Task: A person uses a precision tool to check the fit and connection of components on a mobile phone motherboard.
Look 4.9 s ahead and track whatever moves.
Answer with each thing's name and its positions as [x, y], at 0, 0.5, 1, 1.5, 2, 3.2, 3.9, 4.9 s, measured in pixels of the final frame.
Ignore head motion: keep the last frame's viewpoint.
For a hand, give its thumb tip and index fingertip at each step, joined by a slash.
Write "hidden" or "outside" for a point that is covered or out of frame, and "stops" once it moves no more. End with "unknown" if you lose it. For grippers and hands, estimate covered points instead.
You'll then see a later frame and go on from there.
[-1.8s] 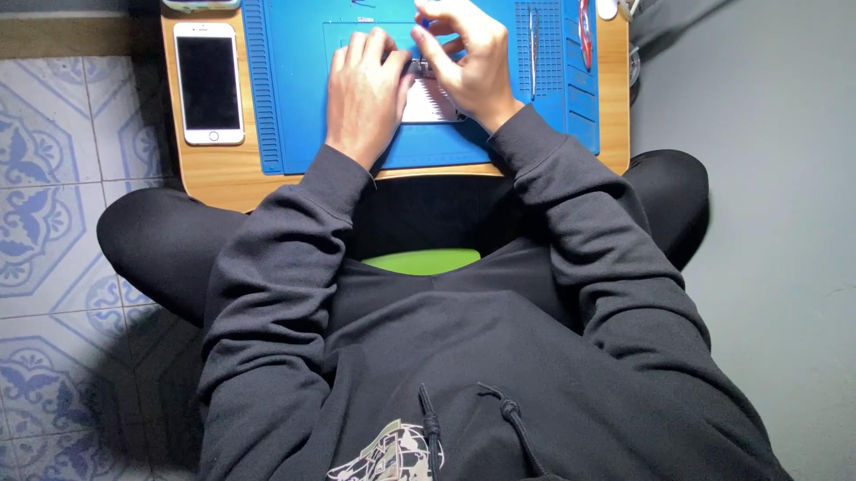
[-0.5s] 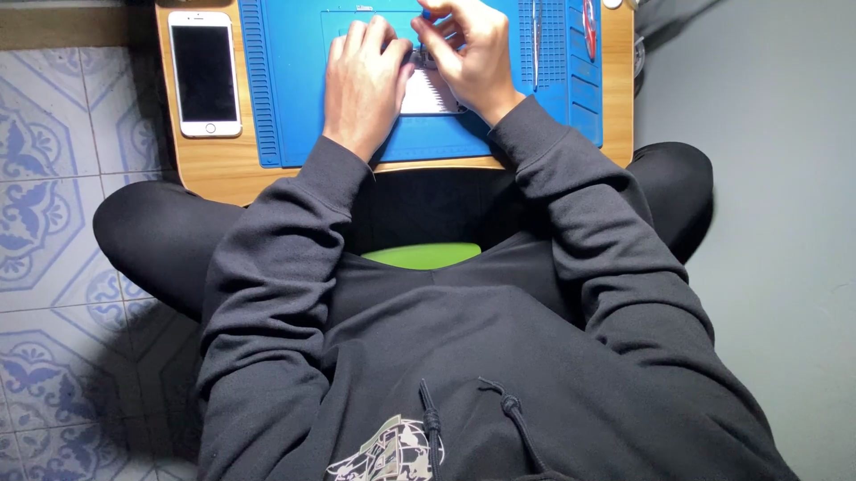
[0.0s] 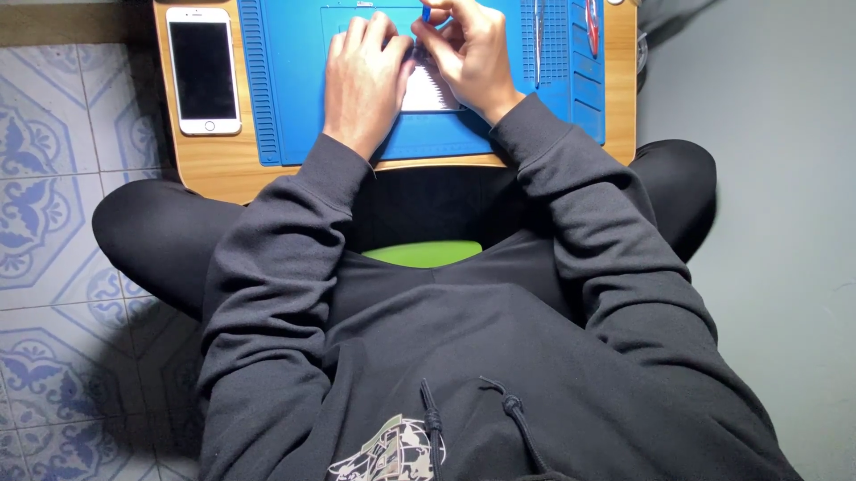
blue precision screwdriver: [425, 16] [427, 17] [425, 16] [469, 14] [497, 21] stops
left hand: [409, 58]/[402, 46] [410, 58]/[403, 45] [412, 61]/[402, 49] [413, 59]/[402, 46] [421, 58]/[410, 47] [422, 64]/[416, 61] [417, 77]/[412, 56] [421, 60]/[412, 66]
right hand: [416, 24]/[422, 5] [417, 24]/[424, 7] [417, 25]/[422, 3] outside outside outside/[504, 7] outside/[507, 3] outside/[505, 4]

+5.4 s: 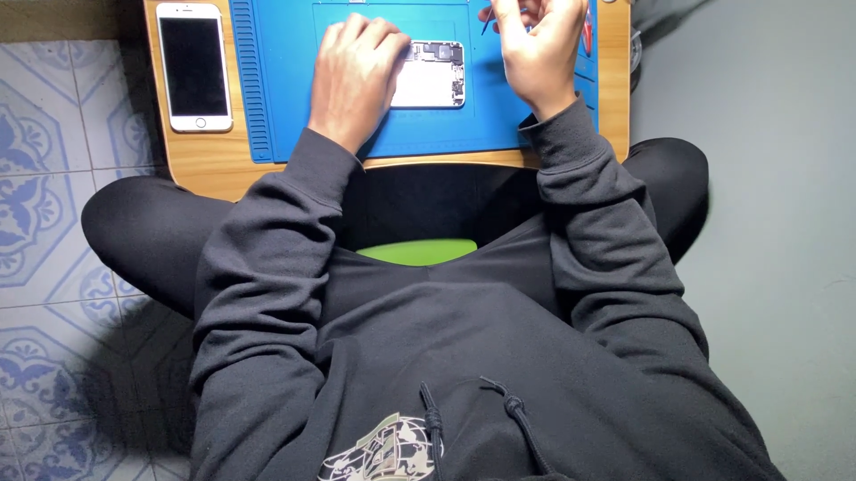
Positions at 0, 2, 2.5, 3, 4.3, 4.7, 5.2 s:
metal tweezers: hidden [528, 0] [528, 0] [528, 0] outside outside [515, 17]
left hand: [401, 47]/[402, 44] [384, 52]/[391, 36] [383, 52]/[396, 37] [396, 50]/[395, 48] [404, 55]/[415, 45] [413, 55]/[419, 42] [435, 49]/[439, 54]

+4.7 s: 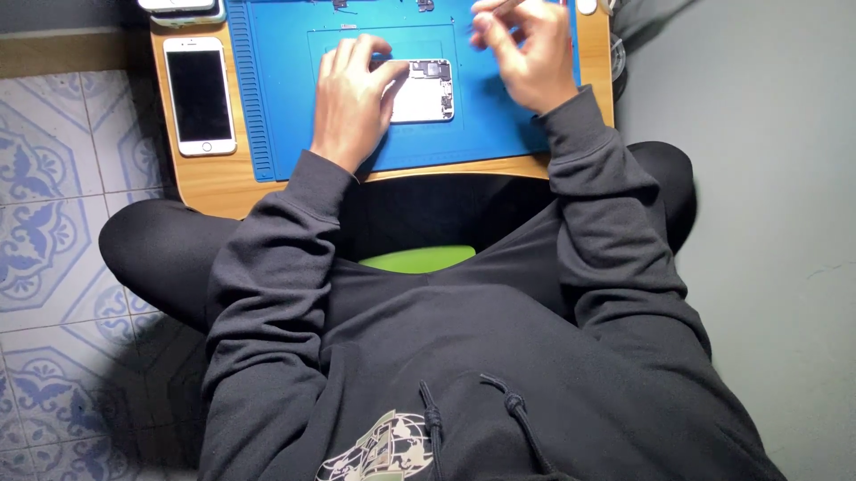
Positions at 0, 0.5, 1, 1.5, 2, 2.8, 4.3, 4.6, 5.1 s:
metal tweezers: [500, 9] [469, 52] [460, 53] [462, 47] [461, 45] [465, 43] [505, 32] [497, 42] [496, 50]
left hand: [398, 76]/[402, 64] [417, 71]/[421, 75] [414, 70]/[413, 78] [414, 69]/[412, 77] [411, 70]/[413, 75] [418, 75]/[419, 71] [398, 83]/[391, 63] [387, 77]/[386, 68] [381, 70]/[384, 69]
right hand: [480, 16]/[476, 21] [441, 64]/[434, 62] [438, 61]/[433, 60] [443, 57]/[440, 58] [441, 58]/[435, 55] [447, 55]/[440, 54] [496, 25]/[491, 33] [482, 43]/[481, 50] [482, 52]/[481, 60]

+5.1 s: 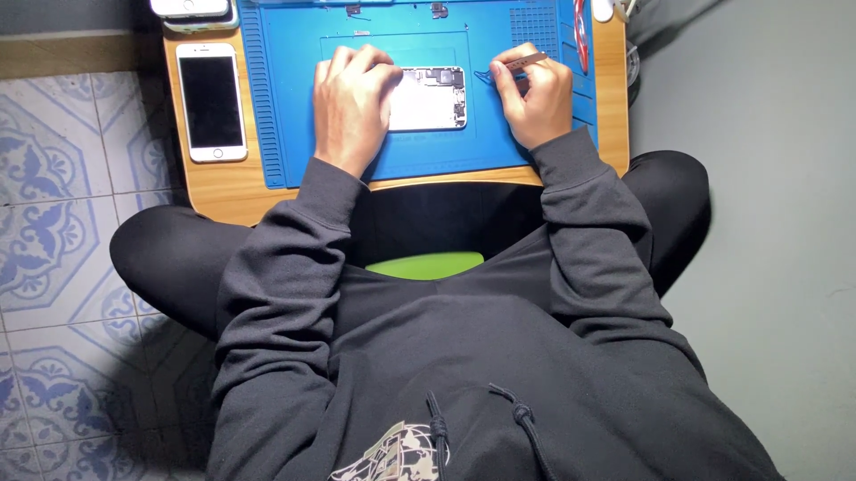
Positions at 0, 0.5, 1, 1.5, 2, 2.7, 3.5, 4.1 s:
metal tweezers: [515, 64] [514, 62] [506, 51] [499, 41] [510, 43] [481, 55] [486, 53] [488, 50]
left hand: [393, 77]/[396, 76] [391, 78]/[396, 77] [392, 80]/[397, 77] [391, 79]/[397, 77] [400, 78]/[400, 75] [424, 92]/[422, 91] [425, 88]/[416, 88] [424, 84]/[417, 86]
right hand: [496, 61]/[494, 68] [497, 60]/[495, 69] [487, 54]/[490, 57] [481, 51]/[486, 52] [489, 44]/[484, 55] [455, 65]/[454, 71] [473, 50]/[469, 58] [474, 51]/[467, 57]

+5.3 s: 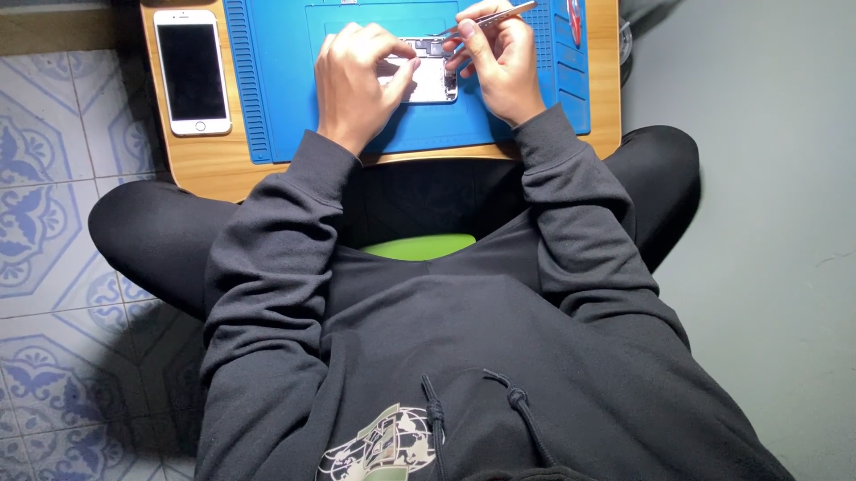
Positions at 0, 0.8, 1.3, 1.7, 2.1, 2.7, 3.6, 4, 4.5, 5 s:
metal tweezers: [486, 20] [473, 34] [470, 33] [470, 35] [474, 35] [470, 39] [469, 62] [464, 65] [465, 62] [472, 60]
right hand: [463, 25]/[459, 20] [448, 39]/[450, 34] [448, 39]/[445, 33] [448, 38]/[444, 34] [450, 38]/[448, 35] [447, 39]/[443, 37] [444, 54]/[439, 50] [439, 59]/[434, 54] [438, 56]/[436, 50] [445, 51]/[440, 48]

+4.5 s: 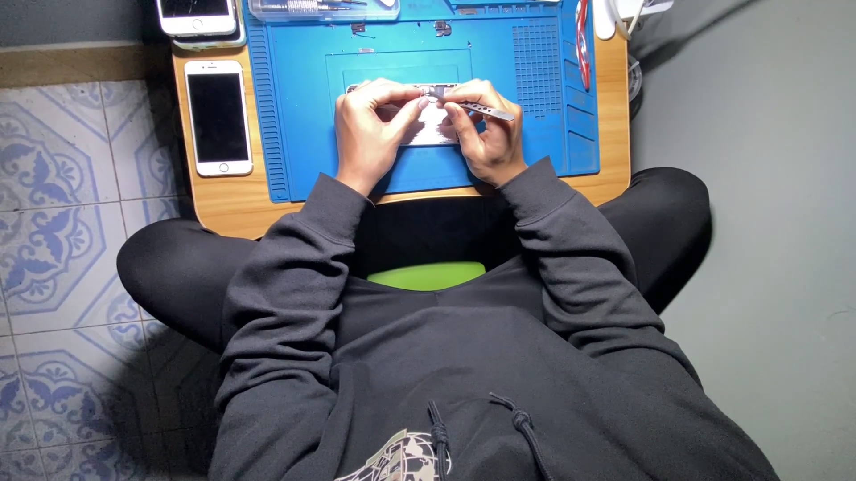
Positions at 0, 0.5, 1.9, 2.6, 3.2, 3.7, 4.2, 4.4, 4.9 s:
opened phone chassis with motherboard: [408, 115] [408, 115] [406, 115] [405, 123] [399, 110] [381, 102] [389, 114] stops
metal tweezers: [476, 108] [482, 109] [454, 84] [450, 83] [465, 84] [443, 124] [441, 131] [461, 118] [481, 102]
left hand: [426, 98]/[424, 96] [425, 95]/[422, 94] [396, 98]/[394, 95] [397, 105]/[397, 97] [380, 91]/[359, 64] [358, 96]/[356, 73] [357, 100]/[364, 92] [370, 96]/[378, 98] [396, 88]/[396, 69]
right hand: [450, 104]/[448, 97] [457, 101]/[452, 97] [432, 83]/[431, 91] [430, 80]/[431, 92] [439, 82]/[436, 100] [414, 129]/[414, 138] [414, 138]/[411, 140] [431, 121]/[428, 125] [453, 103]/[448, 107]

